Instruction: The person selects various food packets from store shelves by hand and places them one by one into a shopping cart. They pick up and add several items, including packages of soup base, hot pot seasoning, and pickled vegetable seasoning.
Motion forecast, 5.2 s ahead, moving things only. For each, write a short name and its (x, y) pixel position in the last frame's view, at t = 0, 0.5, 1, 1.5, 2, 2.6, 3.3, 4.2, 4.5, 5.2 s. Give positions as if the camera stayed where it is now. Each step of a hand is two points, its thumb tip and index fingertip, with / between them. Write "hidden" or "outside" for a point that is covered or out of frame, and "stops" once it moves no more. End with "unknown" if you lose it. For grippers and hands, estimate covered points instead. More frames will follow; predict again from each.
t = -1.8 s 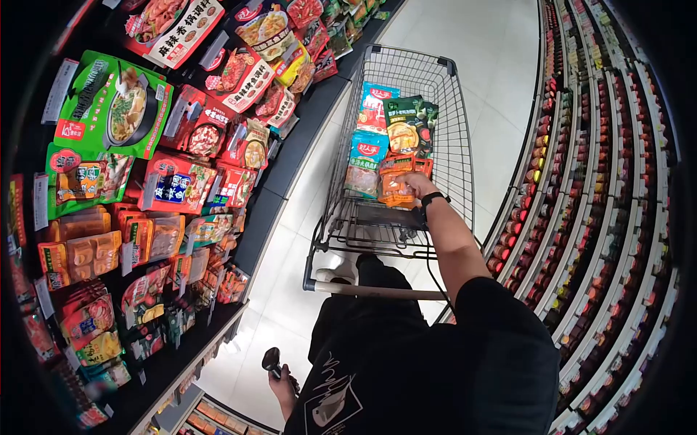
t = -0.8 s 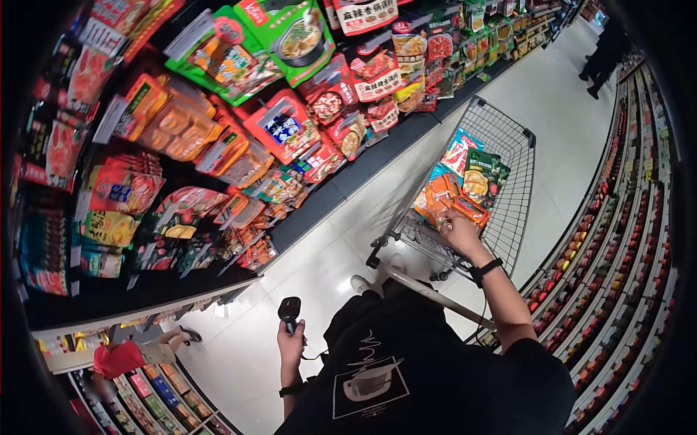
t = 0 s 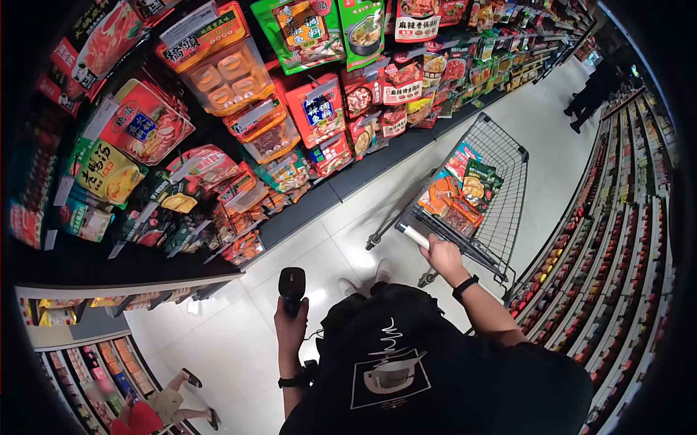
wire shopping cart: (470, 196) (476, 183) (488, 177) (501, 177) (513, 177) (510, 176) (484, 169) (472, 170) (466, 164) (489, 129)
black handheld scanner: (292, 289) (265, 300) (261, 288) (317, 235) (371, 209) (359, 208) (336, 221) (314, 216) (292, 215) (266, 217)
left hand: (306, 299)/(298, 297) (277, 310)/(272, 308) (274, 298)/(268, 294) (328, 251)/(320, 244) (381, 225)/(371, 215) (367, 225)/(358, 216) (343, 239)/(333, 232) (324, 232)/(313, 227) (300, 232)/(291, 226) (274, 231)/(267, 227)
right hand: (422, 249)/(433, 246) (448, 218)/(456, 215) (456, 207)/(463, 206) (448, 216)/(453, 212) (436, 219)/(435, 225) (430, 215)/(428, 220) (424, 216)/(422, 216) (422, 215)/(429, 225) (422, 216)/(435, 219) (371, 129)/(377, 114)

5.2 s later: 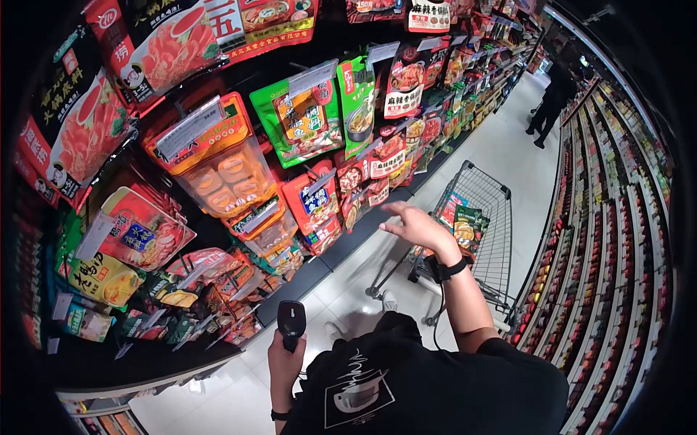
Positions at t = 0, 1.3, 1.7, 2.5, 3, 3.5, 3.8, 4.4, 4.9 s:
black handheld scanner: (291, 323) (284, 334) (295, 325) (318, 305) (331, 312) (323, 323) stops
green packet with soup bowl picture: (357, 104) (357, 104) (357, 104) (355, 105) (349, 105) (337, 102) (328, 99) (333, 105) (339, 103)
green pickled pepper fish seasoning packet: (302, 115) (256, 85) (262, 85) (277, 86) stops
right hand: (384, 227)/(385, 208) (257, 101)/(266, 74) (243, 82)/(252, 62) (369, 135)/(368, 123) (364, 106)/(388, 76) (336, 90)/(361, 66) (329, 89)/(352, 68) (344, 107)/(365, 87) (357, 107)/(356, 102)

